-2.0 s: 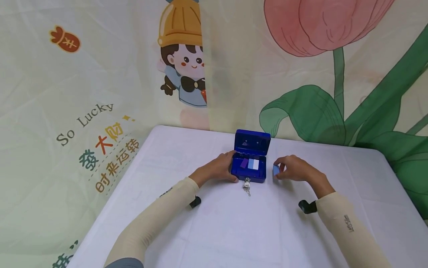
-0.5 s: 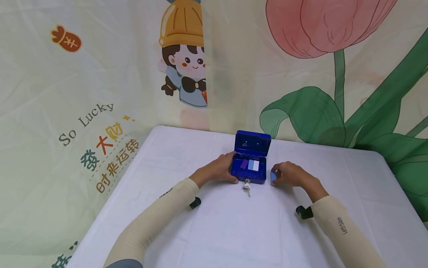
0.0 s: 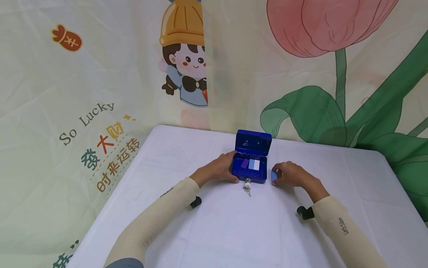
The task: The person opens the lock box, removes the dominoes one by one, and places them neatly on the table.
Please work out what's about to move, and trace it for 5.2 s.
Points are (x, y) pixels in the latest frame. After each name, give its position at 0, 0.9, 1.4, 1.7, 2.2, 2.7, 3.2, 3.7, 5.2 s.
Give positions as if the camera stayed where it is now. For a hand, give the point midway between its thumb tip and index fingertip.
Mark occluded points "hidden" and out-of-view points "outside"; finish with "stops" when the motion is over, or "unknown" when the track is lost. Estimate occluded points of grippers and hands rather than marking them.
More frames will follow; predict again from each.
right hand: (260, 177) (260, 177) (260, 176) (260, 172) (247, 166) (236, 165) (233, 165) (232, 166) (224, 166)

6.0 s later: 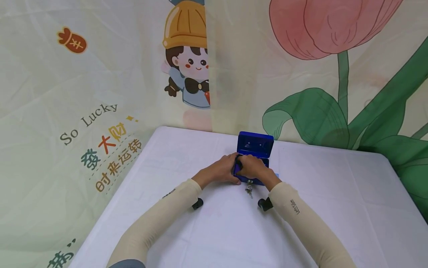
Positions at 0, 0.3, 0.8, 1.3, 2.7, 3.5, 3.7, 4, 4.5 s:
purple domino: hidden hidden hidden hidden (242, 166) (246, 165) (247, 165) (249, 164) (253, 165)
right hand: (225, 167) (224, 167) (224, 167) (224, 167) (228, 166) (232, 166) (233, 166) (235, 166) (238, 165)

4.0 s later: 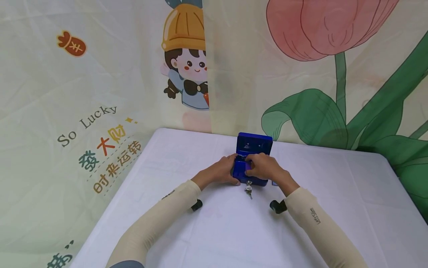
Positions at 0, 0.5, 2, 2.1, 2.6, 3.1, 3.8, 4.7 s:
purple domino: (248, 165) (252, 166) (260, 167) (261, 167) (270, 167) (277, 167) (285, 173) (283, 184)
right hand: (234, 167) (238, 166) (245, 168) (247, 168) (255, 167) (262, 168) (269, 174) (268, 184)

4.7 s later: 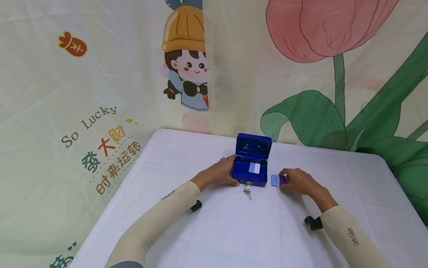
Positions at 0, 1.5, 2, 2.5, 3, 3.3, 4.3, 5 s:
right hand: (267, 181) (267, 182) (267, 179) (259, 172) (249, 168) (245, 168) (241, 169) (234, 169)

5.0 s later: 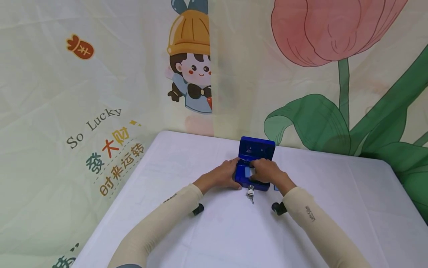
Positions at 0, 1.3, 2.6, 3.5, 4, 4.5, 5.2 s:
white domino: (253, 172) (244, 172) (244, 172) (245, 172) (248, 173) (251, 171) (254, 171)
right hand: (238, 172) (229, 172) (230, 173) (232, 174) (234, 174) (236, 173) (240, 173)

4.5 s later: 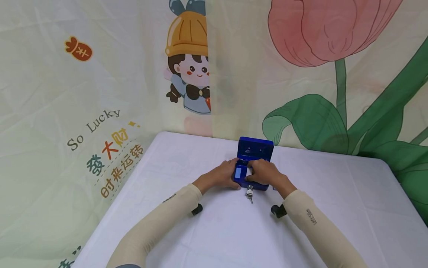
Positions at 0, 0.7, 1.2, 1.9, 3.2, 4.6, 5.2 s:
white domino: (249, 171) (253, 171) (254, 171) (258, 172) (268, 173) (282, 175) (286, 177)
right hand: (235, 173) (238, 173) (240, 172) (245, 173) (253, 173) (267, 177) (272, 179)

